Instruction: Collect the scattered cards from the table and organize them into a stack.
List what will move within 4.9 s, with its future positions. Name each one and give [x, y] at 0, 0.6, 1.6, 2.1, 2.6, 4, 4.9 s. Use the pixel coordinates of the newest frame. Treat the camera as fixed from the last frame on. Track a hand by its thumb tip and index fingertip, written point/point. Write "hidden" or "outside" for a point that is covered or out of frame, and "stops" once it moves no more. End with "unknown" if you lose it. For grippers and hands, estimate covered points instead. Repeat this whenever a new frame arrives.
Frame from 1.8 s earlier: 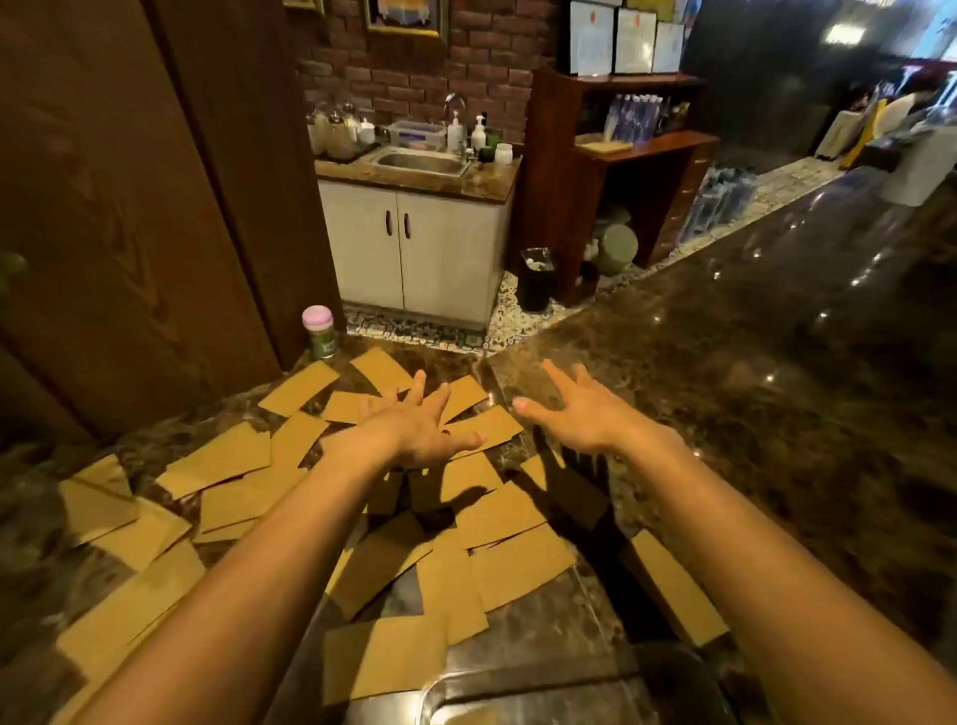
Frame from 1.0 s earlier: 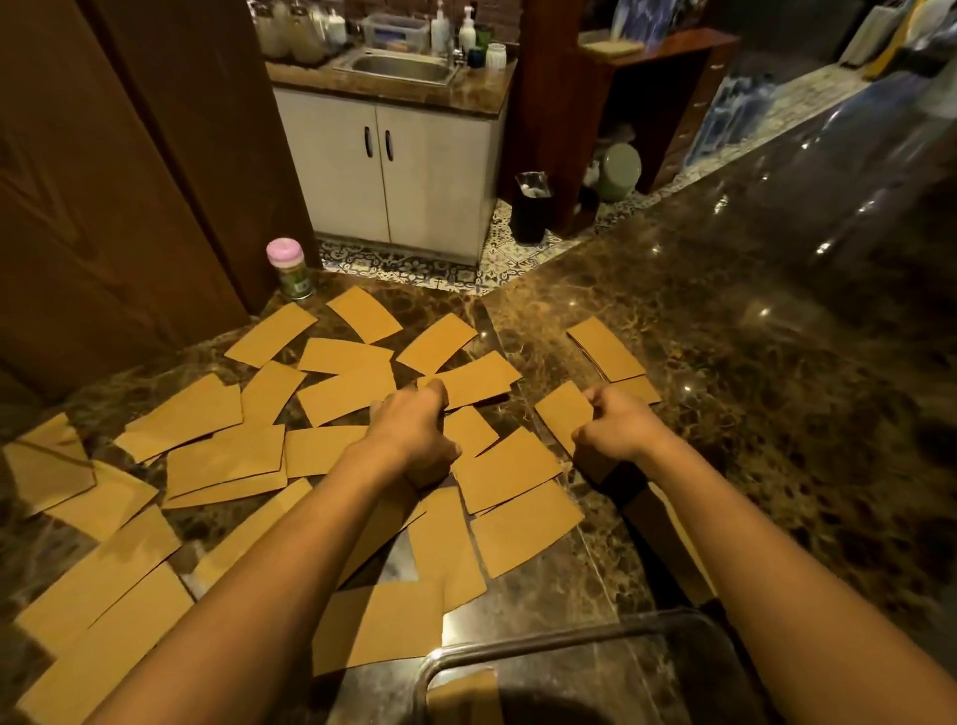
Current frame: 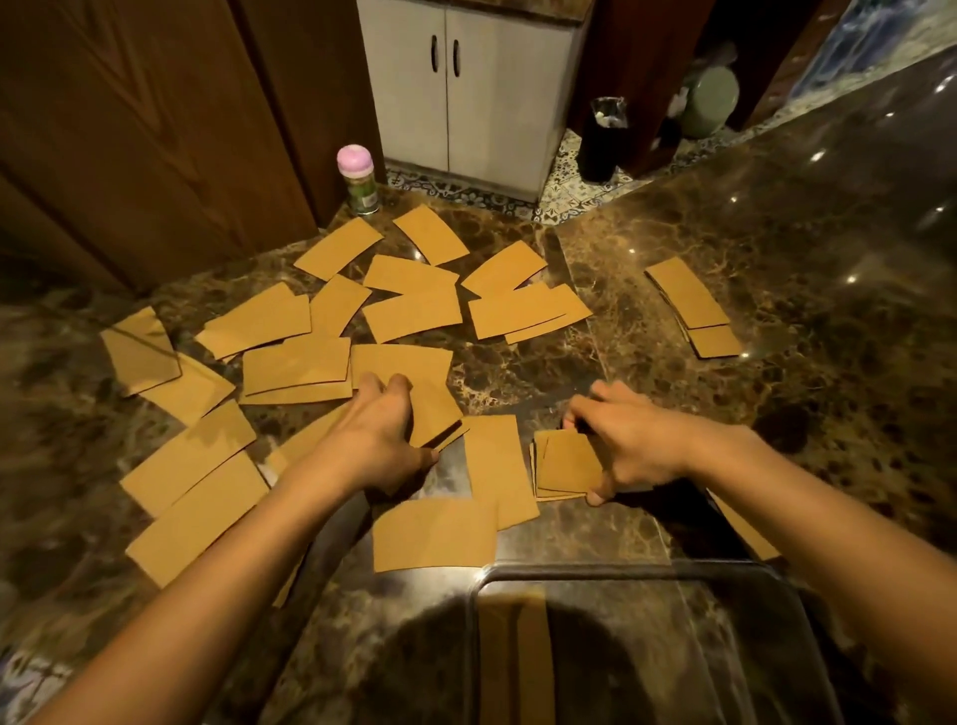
stack of brown cardboard cards: [571, 462] [682, 434] [602, 415] [583, 401] [588, 400] [619, 423] [600, 424]
left hand: [443, 452]/[407, 393] [457, 566]/[453, 473] [667, 357]/[609, 303] [633, 405]/[627, 334] [615, 373]/[571, 293] [592, 407]/[608, 373] [559, 370]/[595, 369]
right hand: [585, 505]/[568, 433] [669, 467]/[701, 416] [669, 346]/[577, 357] [534, 476]/[563, 385] [575, 456]/[591, 370] [598, 456]/[596, 387] [601, 400]/[648, 318]

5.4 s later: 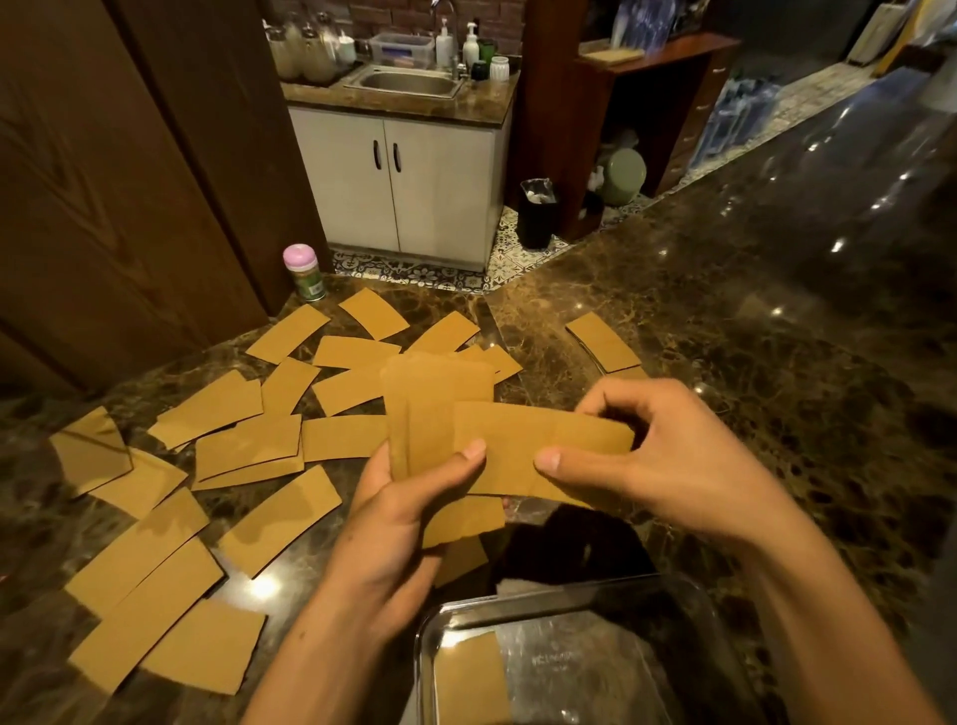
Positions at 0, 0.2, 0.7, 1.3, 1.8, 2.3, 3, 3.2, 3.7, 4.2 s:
stack of brown cardboard cards: [456, 444] [478, 456] [486, 454] [491, 442] [508, 440] [503, 434] [493, 438] [509, 418] [489, 452] [492, 443]
left hand: [487, 468]/[475, 422] [503, 467]/[487, 424] [481, 441]/[461, 405] [480, 456]/[465, 415] [502, 428]/[487, 399] [463, 433]/[479, 406] [482, 452]/[458, 409] [457, 413]/[474, 413] [483, 489]/[457, 417] [461, 459]/[435, 402]
right hand: [538, 461]/[565, 444] [525, 508]/[529, 479] [527, 453]/[516, 412] [539, 430]/[532, 401] [533, 424]/[534, 410] [545, 416]/[535, 387] [547, 427]/[529, 396] [562, 420]/[565, 367] [603, 487]/[589, 475] [546, 442]/[525, 434]

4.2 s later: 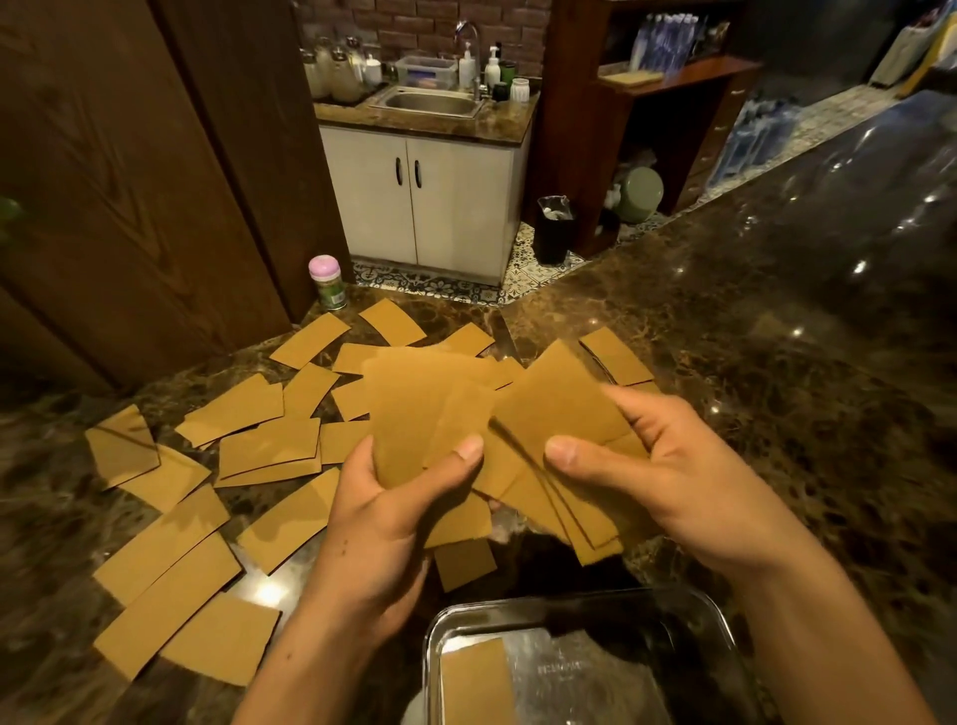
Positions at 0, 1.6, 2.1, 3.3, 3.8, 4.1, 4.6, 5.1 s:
stack of brown cardboard cards: [505, 445] [508, 443] [510, 449] [514, 416] [489, 476] [546, 446] [536, 446] [517, 469]
left hand: [476, 459]/[452, 406] [502, 491]/[475, 426] [497, 487]/[469, 418] [479, 427]/[477, 410] [522, 495]/[509, 440] [558, 504]/[531, 448] [524, 450]/[509, 429] [509, 463]/[499, 417]
right hand: [557, 446]/[537, 438] [582, 455]/[574, 463] [570, 449]/[550, 454] [572, 426]/[552, 393] [638, 535]/[555, 492] [585, 421]/[592, 428] [591, 432]/[577, 434] [563, 455]/[526, 427]

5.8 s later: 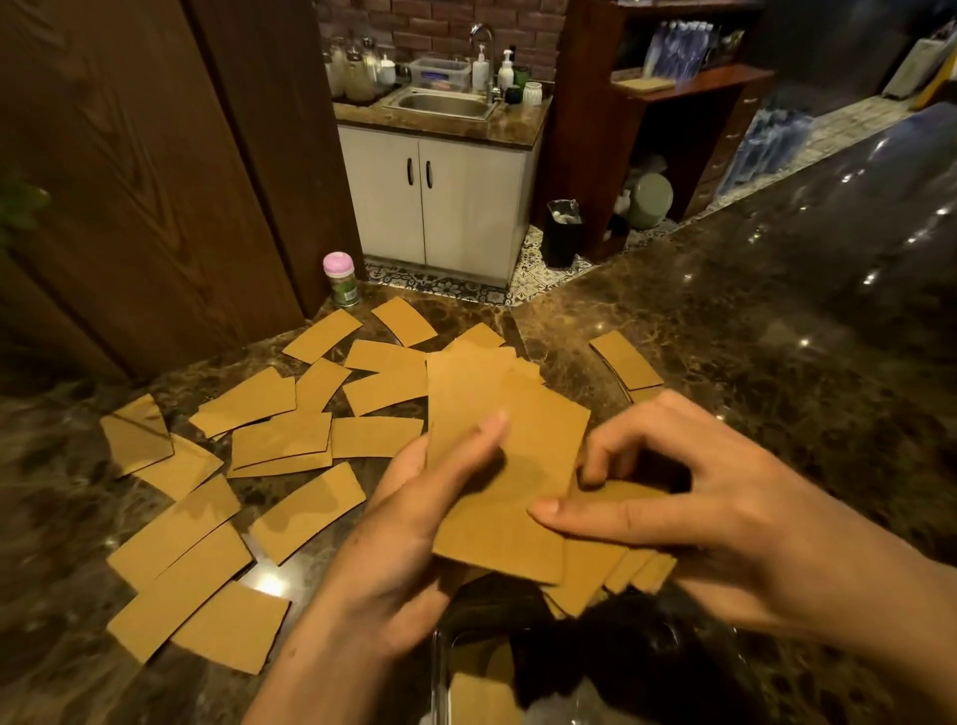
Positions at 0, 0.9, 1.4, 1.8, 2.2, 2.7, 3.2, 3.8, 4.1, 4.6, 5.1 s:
stack of brown cardboard cards: [516, 481] [557, 432] [545, 450] [557, 449] [547, 450] [531, 492] [559, 459] [549, 436] [562, 430] [594, 454] [564, 503]
left hand: [518, 436]/[525, 422] [530, 462]/[487, 403] [521, 431]/[515, 402] [512, 427]/[523, 405] [519, 427]/[512, 409] [541, 463]/[542, 453] [545, 498]/[525, 439] [528, 436]/[506, 407] [499, 419]/[543, 401] [519, 421]/[543, 431] [428, 451]/[523, 414]
right hand: [606, 526]/[531, 489] [631, 400]/[601, 368] [593, 453]/[576, 444] [631, 411]/[589, 379] [602, 435]/[567, 400] [636, 582]/[546, 517] [610, 450]/[590, 439] [595, 434]/[593, 440] [618, 410]/[582, 383] [647, 397]/[593, 386] [572, 451]/[512, 437]

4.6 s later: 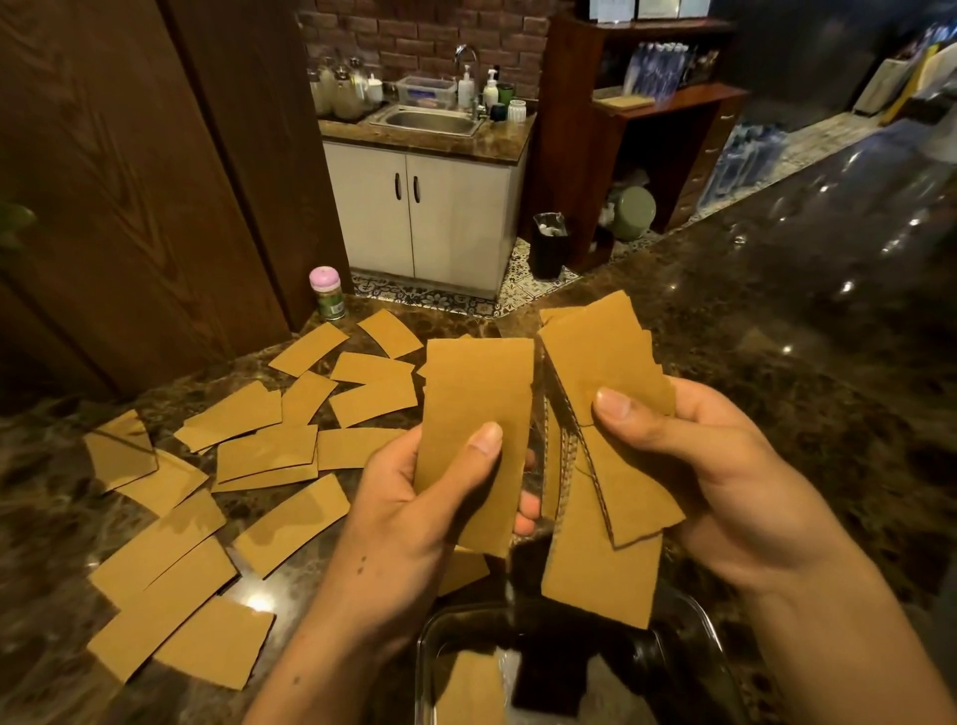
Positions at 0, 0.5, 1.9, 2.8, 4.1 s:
stack of brown cardboard cards: [561, 456] [532, 501] [542, 485] [513, 514] outside
left hand: [491, 427]/[514, 435] [395, 452]/[496, 420] [485, 391]/[507, 361] [561, 494]/[535, 383] [388, 701]/[376, 611]
right hand: [604, 400]/[560, 391] [534, 451]/[483, 441] [548, 458]/[522, 414] [511, 664]/[523, 491] outside/[505, 676]

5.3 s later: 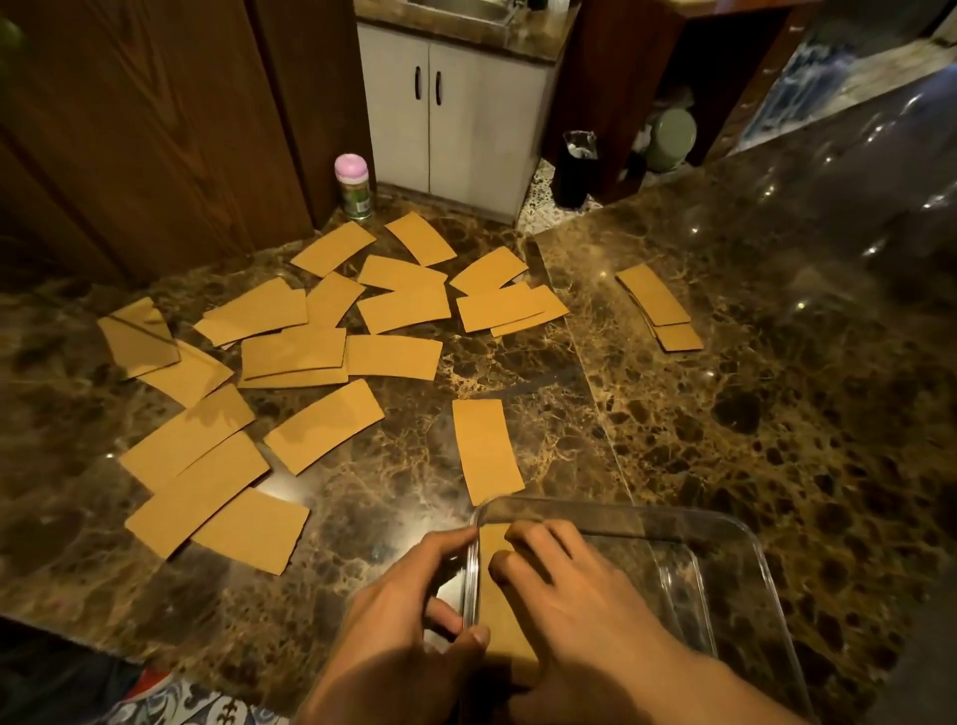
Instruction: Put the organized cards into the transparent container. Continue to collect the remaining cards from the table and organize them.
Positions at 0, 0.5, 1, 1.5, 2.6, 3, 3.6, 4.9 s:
stack of brown cardboard cards: [505, 598] [520, 528] stops
smaller stack of brown cardboard cards: [504, 308] [504, 308] [494, 313] [478, 276] [430, 233] [472, 251] [547, 337] [576, 355]
left hand: [483, 637]/[496, 532] [412, 353]/[400, 305] [427, 323]/[419, 284] [414, 297]/[417, 250] [404, 216]/[352, 211] [458, 199]/[476, 218] [542, 254]/[595, 273] [594, 363]/[563, 331]
right hand: [498, 674]/[483, 549] [516, 338]/[542, 335] [522, 334]/[504, 288] [505, 293]/[476, 252] [422, 239]/[414, 230] [475, 243]/[463, 231] [516, 427]/[557, 345] [627, 339]/[621, 326]

